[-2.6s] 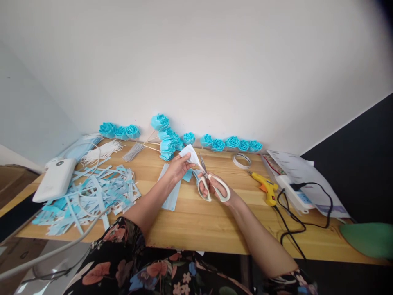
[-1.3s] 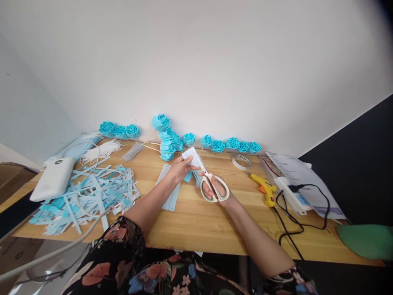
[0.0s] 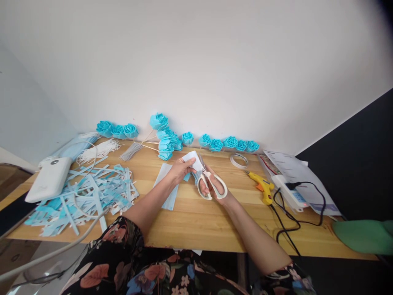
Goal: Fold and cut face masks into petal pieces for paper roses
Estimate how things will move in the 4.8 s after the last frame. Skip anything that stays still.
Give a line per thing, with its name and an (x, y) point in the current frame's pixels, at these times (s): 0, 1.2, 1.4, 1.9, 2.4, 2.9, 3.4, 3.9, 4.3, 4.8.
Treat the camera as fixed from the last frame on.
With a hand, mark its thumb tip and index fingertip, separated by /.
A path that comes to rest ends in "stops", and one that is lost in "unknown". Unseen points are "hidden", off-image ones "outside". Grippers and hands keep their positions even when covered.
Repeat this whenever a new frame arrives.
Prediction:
white-handled scissors: (208, 178) (209, 177) (209, 177) (209, 177) (213, 176) (224, 173) (227, 175) (232, 180) stops
folded pale blue mask piece: (192, 161) (195, 164) (195, 164) (194, 164) (194, 165) (192, 160) (196, 168) (199, 166) (198, 167) (204, 164)
left hand: (197, 159)/(197, 159) (200, 163)/(200, 165) (200, 162)/(200, 164) (201, 165)/(200, 167) (200, 162)/(199, 165) (198, 157)/(194, 160) (204, 163)/(199, 167) (193, 166)/(190, 171) (189, 166)/(186, 171) (191, 168)/(190, 166)
right hand: (210, 174)/(199, 163) (212, 174)/(199, 164) (211, 175)/(200, 162) (212, 174)/(199, 163) (213, 173)/(206, 160) (224, 173)/(221, 169) (205, 169)/(201, 161) (202, 165)/(206, 172) (206, 166)/(208, 175) (212, 162)/(211, 166)

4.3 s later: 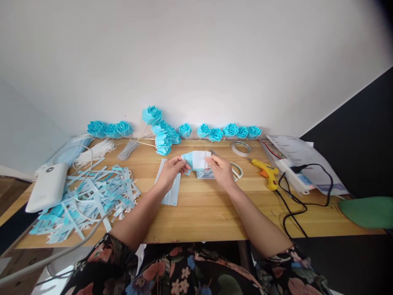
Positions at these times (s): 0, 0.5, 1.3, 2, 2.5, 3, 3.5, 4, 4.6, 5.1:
folded pale blue mask piece: (198, 160) (204, 156) (198, 164) (195, 167) (196, 168) (196, 165) (197, 167) (199, 165) (197, 167) (197, 167)
left hand: (188, 160)/(186, 165) (191, 162)/(190, 160) (193, 164)/(192, 165) (191, 161)/(188, 152) (195, 164)/(194, 168) (190, 160)/(189, 172) (192, 161)/(191, 172) (189, 159)/(192, 168) (192, 162)/(194, 170) (185, 157)/(198, 168)
right hand: (206, 158)/(209, 167) (212, 153)/(211, 158) (202, 160)/(203, 146) (198, 166)/(198, 151) (202, 161)/(204, 162) (210, 154)/(210, 156) (204, 159)/(206, 162) (210, 155)/(211, 157) (204, 159)/(205, 160) (204, 158)/(206, 156)

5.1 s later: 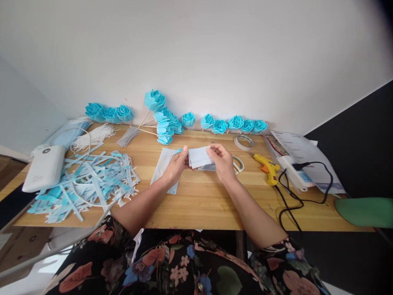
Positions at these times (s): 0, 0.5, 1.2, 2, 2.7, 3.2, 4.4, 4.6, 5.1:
folded pale blue mask piece: (200, 157) (197, 156) (196, 158) (196, 162) (196, 162) (198, 160) (235, 136) (233, 140) (206, 171)
left hand: (188, 147)/(200, 158) (195, 152)/(196, 158) (195, 153)/(193, 160) (196, 153)/(191, 163) (198, 155)/(194, 159) (199, 157)/(194, 159) (200, 162)/(203, 150) (205, 174)/(209, 162) (206, 166)/(208, 157)
right hand: (208, 149)/(209, 147) (204, 152)/(205, 145) (201, 154)/(200, 154) (197, 158)/(196, 157) (199, 156)/(198, 158) (202, 153)/(198, 153) (243, 134)/(242, 133) (243, 137)/(243, 136) (208, 168)/(205, 168)

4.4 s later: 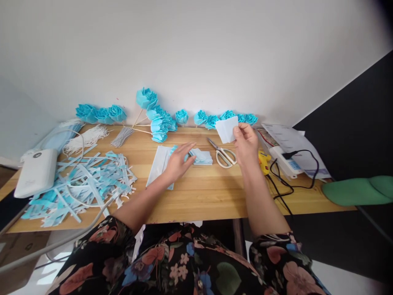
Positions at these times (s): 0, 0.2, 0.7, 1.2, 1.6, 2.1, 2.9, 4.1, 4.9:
folded pale blue mask piece: (227, 129) (225, 133) (201, 165) (206, 181) (205, 181) (200, 168) (195, 157) (190, 152) (196, 153)
small pale blue mask piece: hidden hidden hidden (199, 155) (196, 156) (213, 144) (198, 154) (203, 144) (197, 153)
left hand: (195, 156)/(197, 145) (200, 168)/(204, 157) (201, 160)/(202, 151) (207, 178)/(206, 179) (204, 176)/(202, 180) (201, 163)/(199, 166) (191, 147)/(197, 155) (187, 146)/(192, 151) (190, 146)/(195, 153)
right hand: (234, 127)/(234, 126) (234, 129)/(234, 129) (202, 162)/(201, 162) (205, 151)/(205, 154) (197, 157)/(199, 157) (216, 141)/(215, 139) (200, 151)/(196, 146) (212, 140)/(211, 137) (202, 147)/(200, 145)

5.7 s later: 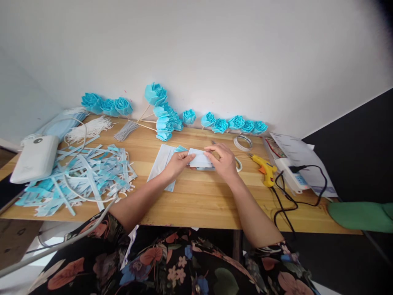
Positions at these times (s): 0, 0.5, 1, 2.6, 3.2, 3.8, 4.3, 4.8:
folded pale blue mask piece: (200, 158) (198, 156) (200, 158) (199, 156) (196, 155) (207, 147) (216, 141) (212, 142)
small pale blue mask piece: (200, 158) (200, 155) (200, 158) (199, 156) (196, 155) (207, 147) (216, 141) (212, 142)
left hand: (199, 154)/(198, 160) (194, 149)/(196, 156) (196, 151)/(199, 157) (202, 160)/(197, 150) (197, 153)/(193, 154) (202, 163)/(206, 153) (201, 167)/(207, 164) (203, 163)/(203, 167)
right hand: (206, 152)/(203, 150) (213, 151)/(212, 152) (207, 154)/(205, 155) (206, 152)/(205, 155) (198, 160)/(197, 144) unknown

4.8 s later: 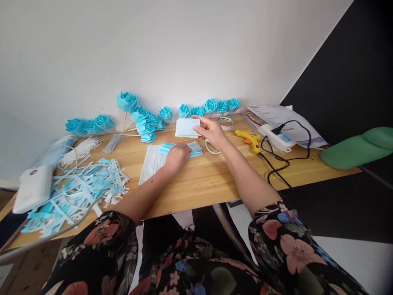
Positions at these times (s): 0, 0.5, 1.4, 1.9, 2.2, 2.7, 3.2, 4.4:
folded pale blue mask piece: (187, 128) (190, 127) (191, 147) (192, 148) (188, 150) (191, 150) (190, 151) (185, 153)
stack of cut mask pieces: (195, 149) (195, 149) (195, 149) (195, 149) (195, 149) (195, 149) (192, 155) (184, 156)
small pale blue mask piece: (187, 128) (190, 127) (191, 147) (192, 148) (188, 150) (191, 150) (190, 151) (185, 153)
left hand: (189, 151)/(191, 156) (189, 160)/(192, 158) (181, 154)/(185, 154) (191, 170)/(194, 159) (191, 172)/(194, 164) (192, 173)/(193, 166) (184, 157)/(187, 150) (185, 159)/(183, 140)
right hand: (193, 128)/(189, 116) (195, 127)/(191, 117) (196, 148)/(191, 138) (198, 143)/(194, 134) (193, 150)/(189, 149) (191, 148)/(187, 143) (192, 152)/(191, 152) (186, 160)/(184, 134)

